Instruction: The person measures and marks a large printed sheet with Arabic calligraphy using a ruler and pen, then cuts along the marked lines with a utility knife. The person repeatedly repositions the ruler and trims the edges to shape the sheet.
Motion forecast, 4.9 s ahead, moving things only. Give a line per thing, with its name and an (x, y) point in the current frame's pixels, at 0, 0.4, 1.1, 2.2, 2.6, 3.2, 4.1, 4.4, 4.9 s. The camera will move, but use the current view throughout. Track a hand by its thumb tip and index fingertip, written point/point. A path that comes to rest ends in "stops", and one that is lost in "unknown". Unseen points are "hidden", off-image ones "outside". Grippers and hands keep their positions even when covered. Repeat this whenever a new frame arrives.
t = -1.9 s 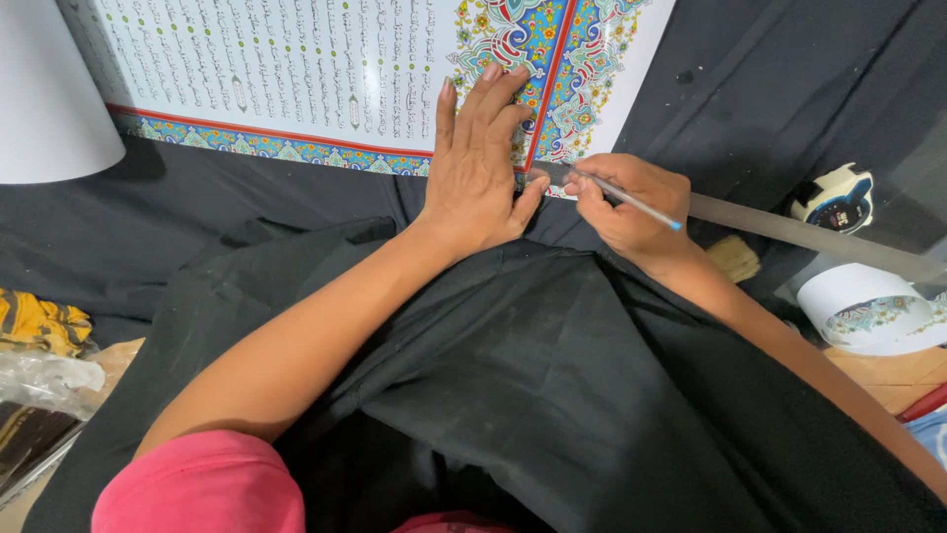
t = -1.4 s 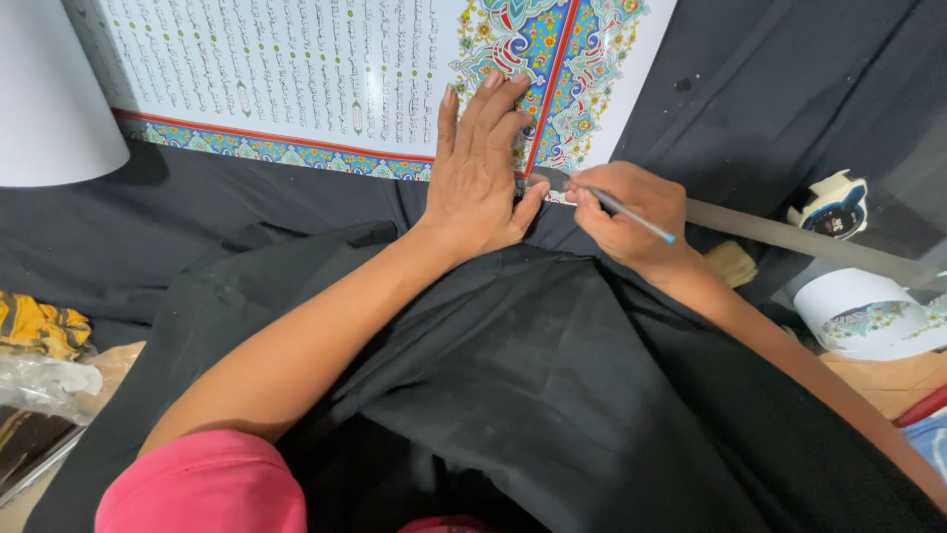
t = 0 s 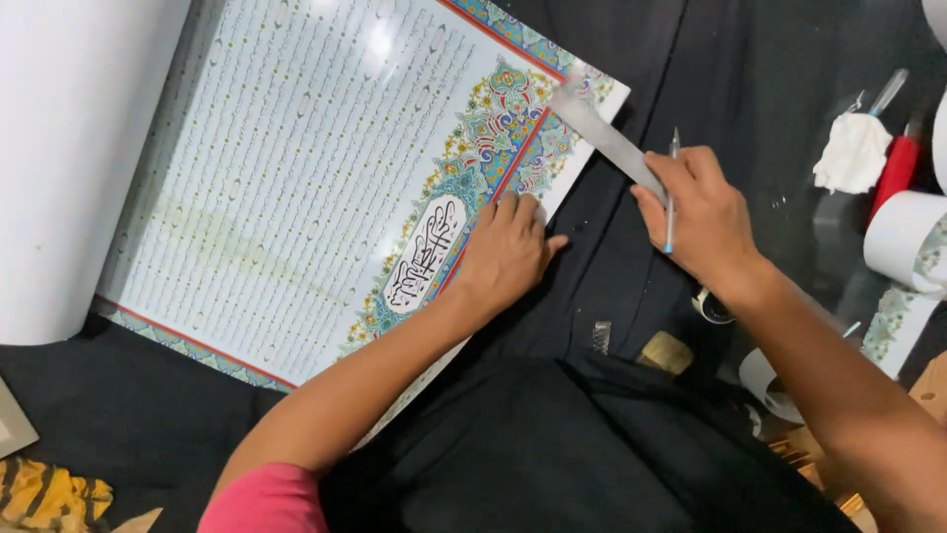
large printed calligraphy sheet: (289, 185) (289, 185) (289, 185) (289, 185) (289, 185) (289, 185) (289, 185) (282, 171) (286, 126)
steel ruler: (688, 203) (714, 184) (705, 169) (703, 163) (696, 158) (695, 156) (706, 175) (609, 254) (474, 361)
pen with blue end: (672, 192) (672, 181) (674, 174) (647, 104) (642, 110) (644, 106) (806, 159) (795, 204) hidden
left hand: (566, 243)/(533, 221) (584, 172)/(581, 121) (581, 174)/(581, 120) (578, 176)/(579, 122) (577, 177)/(579, 122) (578, 176)/(579, 120) (571, 240)/(540, 165) (461, 307)/(449, 301) (486, 297)/(491, 275)
right hand: (644, 182)/(654, 158) (646, 171)/(648, 151) (647, 165)/(650, 141) (602, 98)/(604, 94) (598, 97)/(599, 95) (602, 94)/(601, 93) (733, 209)/(774, 174) (713, 247)/(725, 242) (435, 408)/(453, 429)

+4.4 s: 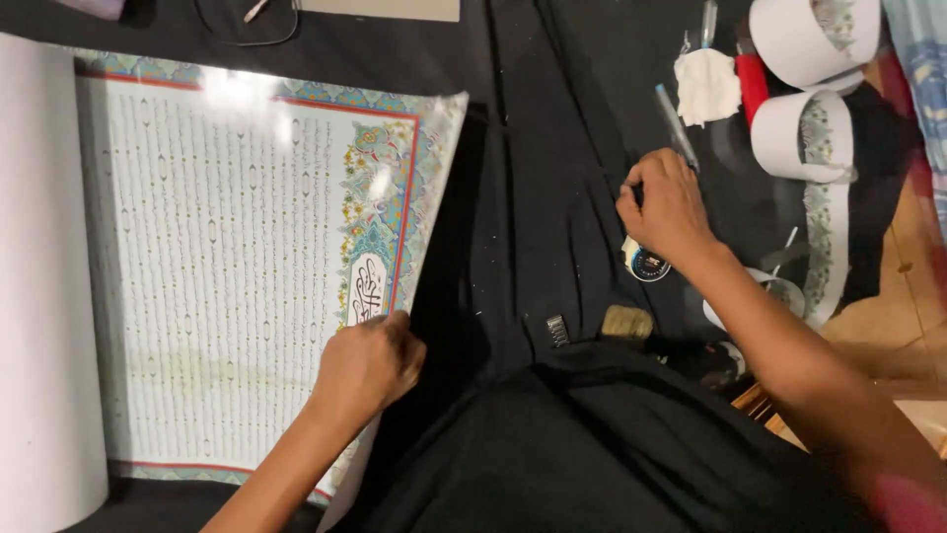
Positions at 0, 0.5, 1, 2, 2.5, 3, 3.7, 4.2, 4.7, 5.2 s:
large printed calligraphy sheet: (222, 289) (197, 263) (169, 239) (197, 239) (192, 248) (222, 249) (228, 256) (239, 252) stops
steel ruler: (516, 244) (446, 390) (427, 310) (410, 325) (512, 375) (512, 375) (512, 375) (518, 309) (425, 287) (388, 278)
pen with blue end: (676, 126) hidden hidden hidden hidden (480, 375) (505, 374) (505, 374) hidden hidden
left hand: (410, 345)/(399, 344) (415, 330)/(417, 308) (312, 316)/(323, 314) (347, 320)/(342, 335) (368, 332)/(363, 348) (442, 323)/(423, 328) (453, 334)/(465, 269) (454, 332)/(462, 268) (445, 310)/(455, 268) (428, 245)/(425, 164)
right hand: (625, 194)/(634, 185) (445, 445)/(473, 457) (398, 353)/(420, 377) (424, 364)/(435, 363) (458, 373)/(486, 365) (482, 401)/(492, 396) (529, 375)/(544, 359) (525, 374)/(539, 372) (454, 283)/(473, 259) (435, 276)/(457, 250)

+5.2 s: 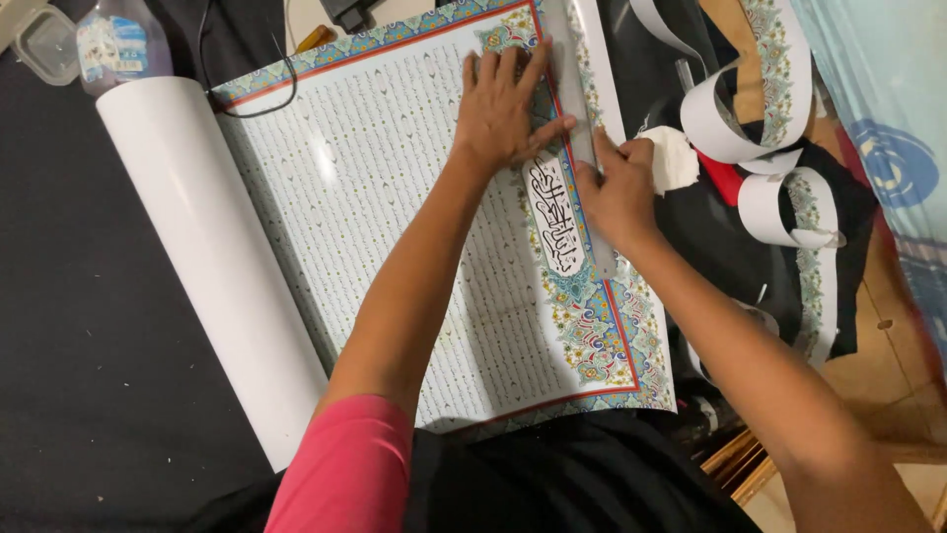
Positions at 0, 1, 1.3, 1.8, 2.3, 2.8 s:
steel ruler: (579, 136) (581, 133) (578, 135) (588, 128) (598, 119) (600, 132)
red utility knife: (718, 173) (706, 226) (703, 241) (707, 224) stops
small white rag: (669, 158) (719, 171) stops
left hand: (577, 123)/(546, 45) (576, 140)/(550, 40) (576, 144)/(539, 53) (586, 134)/(554, 31) stops
right hand: (584, 165)/(596, 130) (764, 147)/(777, 115) (588, 237)/(612, 195) (590, 238)/(608, 202) (606, 237)/(607, 208) (612, 227)/(620, 206)

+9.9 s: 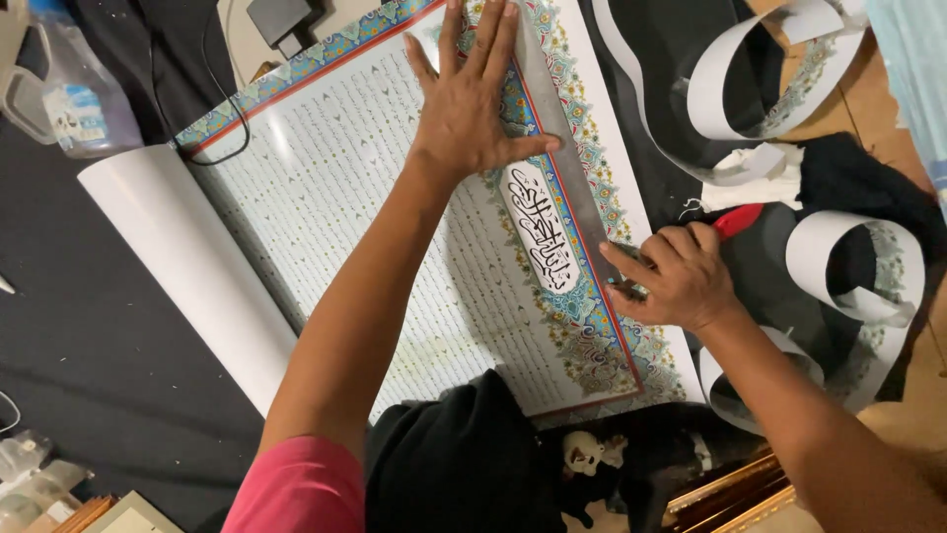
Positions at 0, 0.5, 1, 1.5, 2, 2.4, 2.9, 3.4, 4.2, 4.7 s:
steel ruler: (559, 152) (561, 155) (558, 145) (546, 145) (546, 146) (548, 143) (547, 139) (545, 139) (544, 132) (551, 131)
red utility knife: (731, 224) (731, 224) (625, 189) outside outside outside outside outside (558, 88) (587, 173)
left hand: (569, 147)/(510, 9) (567, 167)/(516, 2) (561, 173)/outside (556, 169)/(517, 1) (556, 170)/(523, 1) (554, 167)/(522, 0) (555, 166)/outside (555, 167)/outside (556, 150)/outside (562, 170)/outside
right hand: (606, 284)/(601, 245) (610, 282)/(597, 246) (603, 190)/(619, 103) (522, 11)/outside (520, 15)/outside (524, 21)/outside (527, 13)/outside (525, 19)/outside (556, 120)/(553, 64) (584, 208)/(590, 155)

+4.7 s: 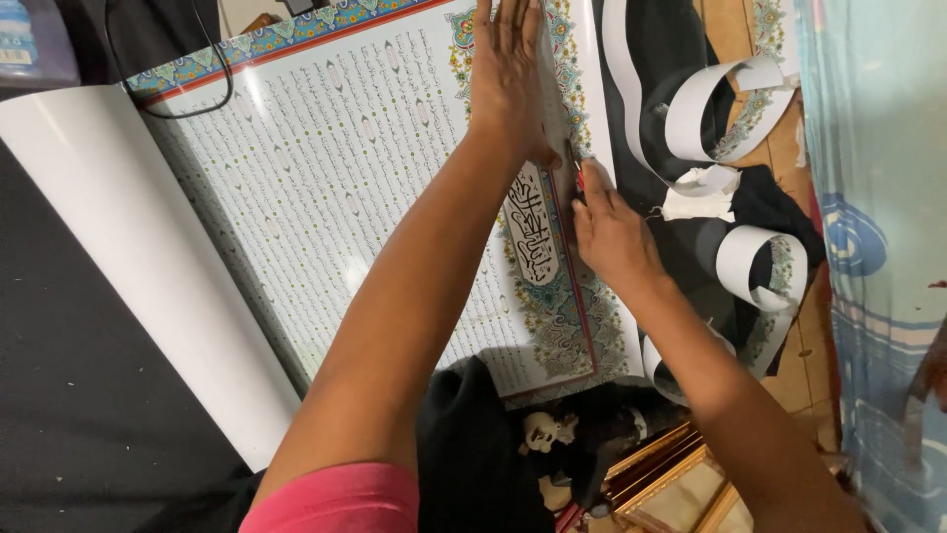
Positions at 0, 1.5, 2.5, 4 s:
large printed calligraphy sheet: (329, 207) (329, 207) (329, 207) (333, 245)
steel ruler: (558, 136) (563, 201) (552, 194) (522, 181)
red utility knife: (579, 178) (604, 227) (673, 254) (692, 251)
left hand: (556, 173)/(541, 3) (570, 228)/(557, 138) (571, 237)/(552, 139) (188, 371)/(60, 393)
right hand: (576, 209)/(587, 162) (580, 259)/(597, 215) (638, 280)/(681, 250) (576, 249)/(579, 231)

